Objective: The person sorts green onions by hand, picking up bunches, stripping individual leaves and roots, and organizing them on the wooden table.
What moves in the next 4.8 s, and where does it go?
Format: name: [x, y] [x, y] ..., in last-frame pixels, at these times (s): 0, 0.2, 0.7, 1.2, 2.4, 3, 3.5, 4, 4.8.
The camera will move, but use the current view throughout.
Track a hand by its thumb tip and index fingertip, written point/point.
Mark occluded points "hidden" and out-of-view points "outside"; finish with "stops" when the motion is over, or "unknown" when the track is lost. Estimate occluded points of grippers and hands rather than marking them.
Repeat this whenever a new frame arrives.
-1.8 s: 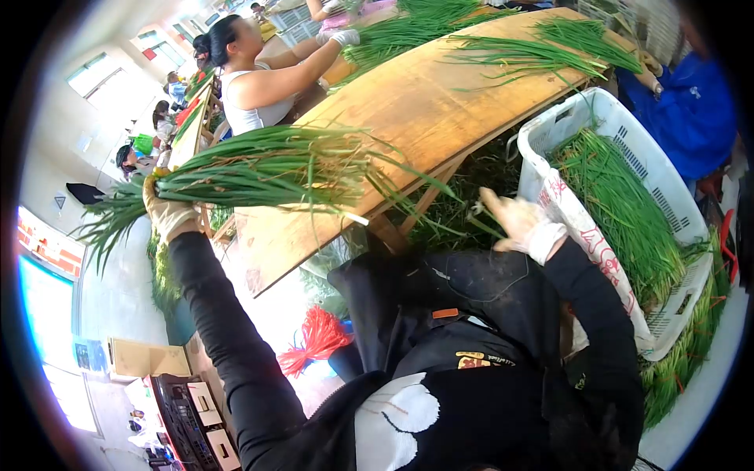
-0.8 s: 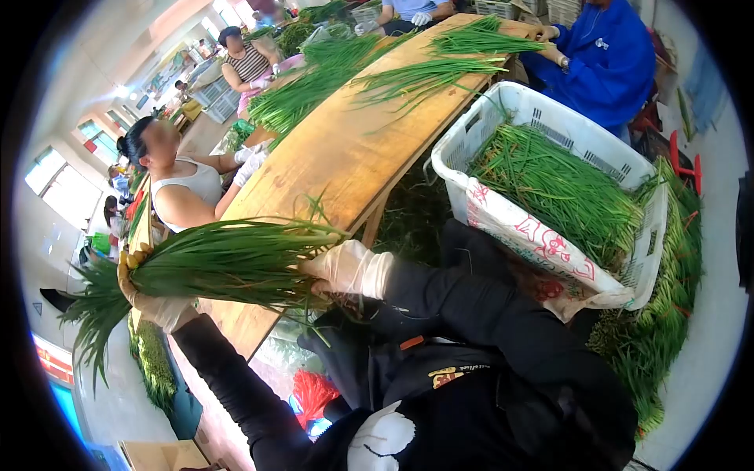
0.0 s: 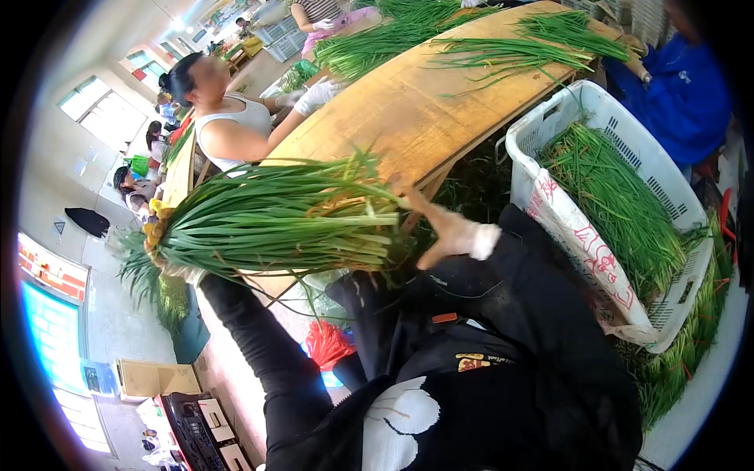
large bunch of green onions: [253, 220] [254, 230] [233, 256] [234, 255] [324, 203] [289, 207] [300, 215] [253, 237] [278, 216]
left hand: [150, 244]/[154, 234] [150, 242]/[154, 239] [134, 269]/[139, 266] [137, 271]/[140, 274] [308, 191]/[326, 183] [269, 201]/[281, 155] [278, 210]/[290, 186] [225, 239]/[230, 228] [253, 210]/[264, 206]
right hand: [421, 263]/[410, 197] [406, 280]/[404, 265] [441, 263]/[425, 222] [460, 195]/[452, 205] [380, 140]/[372, 135] [381, 187]/[380, 122] [403, 187]/[399, 180] [391, 143]/[394, 124] [337, 180]/[330, 152]

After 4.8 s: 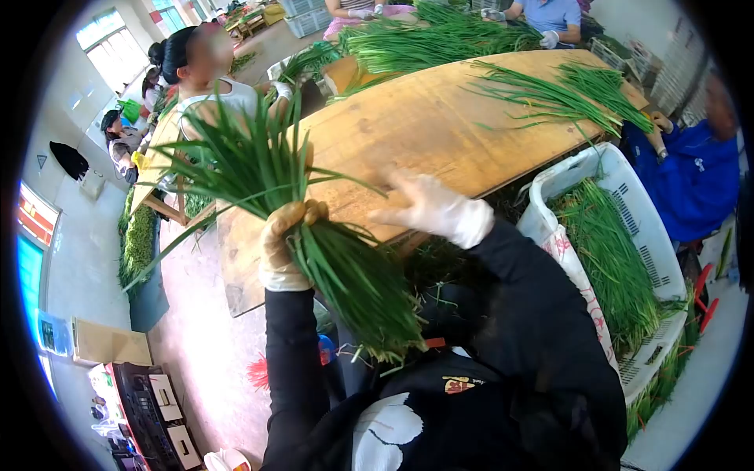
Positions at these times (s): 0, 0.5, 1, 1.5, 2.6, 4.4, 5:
large bunch of green onions: [309, 235] [251, 283] [305, 264] [283, 232] [337, 211] [336, 161] [677, 170]
left hand: [277, 221]/[291, 218] [168, 258]/[172, 222] [202, 244]/[206, 222] [199, 177]/[208, 173] [320, 112]/[313, 102] [245, 32]/[236, 14] [657, 302]/[695, 189]
right hand: [381, 203]/[376, 165] [457, 179]/[468, 172] [418, 274]/[405, 258] [500, 306]/[498, 289] [464, 281]/[453, 235] [459, 302]/[453, 292] [614, 179]/[610, 122]

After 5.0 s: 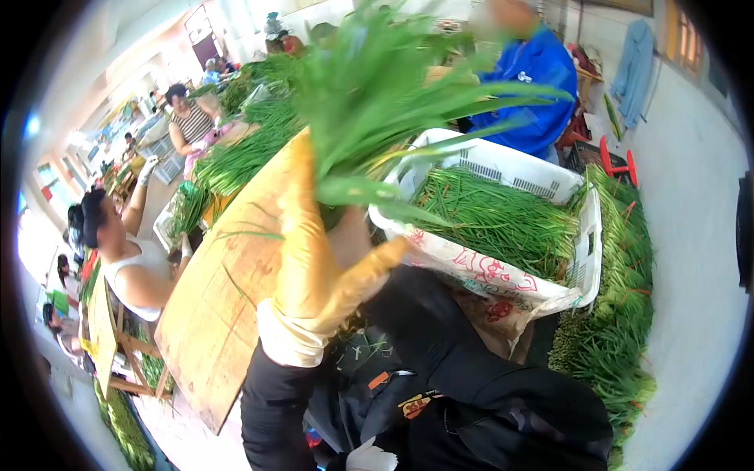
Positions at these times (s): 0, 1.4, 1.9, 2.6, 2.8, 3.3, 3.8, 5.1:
large bunch of green onions: [359, 130] [409, 255] [413, 240] [393, 251] [384, 254] [394, 264] [399, 272] [423, 260]
left hand: [369, 228]/[299, 152] [331, 301]/[348, 302] [296, 361]/[292, 350] [284, 344]/[325, 314] [285, 344]/[319, 309] [356, 365]/[367, 355] [362, 335]/[362, 330] [331, 323]/[347, 307]
right hand: [287, 191]/[288, 155] [434, 193]/[416, 182] [425, 189]/[406, 167] [400, 189]/[388, 178] [389, 199]/[381, 185] [422, 212]/[407, 186] [439, 227]/[423, 198] [438, 170]/[462, 198]

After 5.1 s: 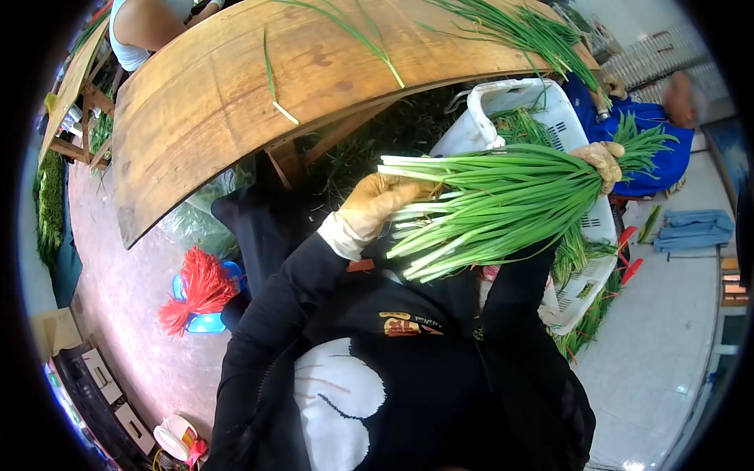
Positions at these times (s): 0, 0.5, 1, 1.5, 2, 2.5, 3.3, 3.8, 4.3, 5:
large bunch of green onions: [524, 194] [524, 212] [532, 268] [535, 243] [516, 215] [517, 211] [529, 204] [522, 206] [512, 206] [502, 160]
left hand: [405, 186]/[426, 177] [377, 192]/[405, 189] [393, 222]/[406, 179] [398, 238]/[413, 220] [397, 216]/[407, 199] [354, 201]/[361, 192] [430, 214]/[440, 208] [404, 212]/[417, 197] [400, 213]/[410, 199] [411, 235]/[406, 203]
right hand: [619, 153]/[606, 188] [626, 190]/[624, 197] [633, 300]/[620, 315] [643, 207]/[633, 227] [605, 184]/[605, 200] [608, 179]/[608, 146] [615, 190]/[620, 168] [606, 180]/[606, 153] [589, 165]/[582, 136] [574, 135]/[568, 123]

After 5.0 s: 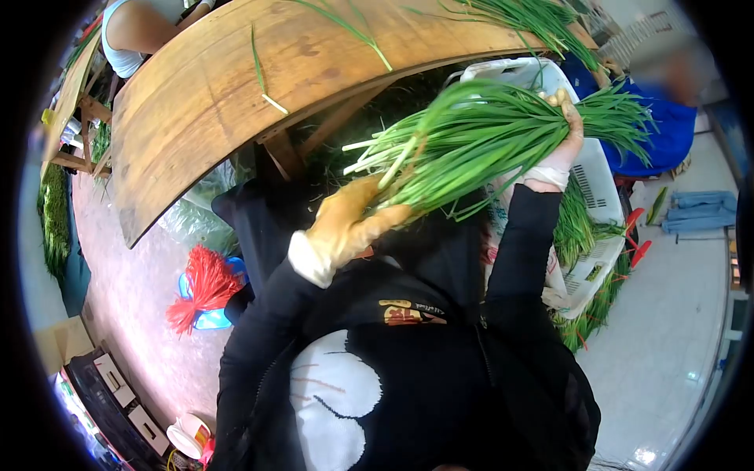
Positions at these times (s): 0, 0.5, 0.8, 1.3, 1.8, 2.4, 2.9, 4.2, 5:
large bunch of green onions: [495, 135] [519, 116] [498, 82] [516, 79] [494, 77] [493, 76] [508, 90] [526, 272] [531, 166]
left hand: [400, 213]/[396, 184] [283, 175]/[293, 182] [347, 167]/[377, 171] [285, 182]/[300, 174] [368, 147]/[372, 136] [375, 169]/[375, 147] [329, 181]/[334, 178] [389, 201]/[397, 197] [364, 154]/[367, 137]
right hand: [568, 105]/[561, 93] [599, 67]/[588, 52] [557, 36]/[555, 29] [561, 32]/[565, 27] [546, 26]/[550, 20] [574, 34]/[566, 25] [588, 54]/[583, 37] [664, 307]/[640, 347] [601, 130]/[598, 101]

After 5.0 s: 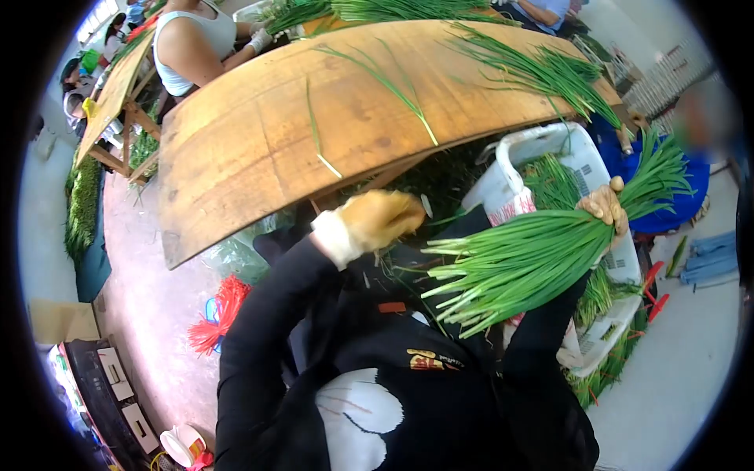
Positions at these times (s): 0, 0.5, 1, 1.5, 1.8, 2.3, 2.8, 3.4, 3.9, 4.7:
large bunch of green onions: [554, 247] [560, 216] [425, 85] [297, 108] [295, 109] [285, 105] [327, 79] [327, 101] [325, 102] [339, 102]
thin single-leaf green onion stalk: [316, 132] [403, 252] [398, 271] [395, 287] stops
left hand: [411, 228]/[414, 211] [379, 254]/[398, 218] [395, 200]/[387, 132] [240, 171]/[214, 165] [271, 150]/[222, 138] [266, 150]/[245, 143] [309, 138]/[288, 119] [281, 190]/[258, 167] [276, 178]/[269, 172] [287, 131]/[303, 124]
right hand: [617, 212]/[616, 185] [616, 177]/[606, 139] outside [400, 79]/[424, 75] [333, 129]/[373, 78] [333, 139]/[374, 81] [381, 110]/[386, 72] [307, 159]/[326, 153] [348, 112]/[356, 125] [427, 273]/[428, 263]

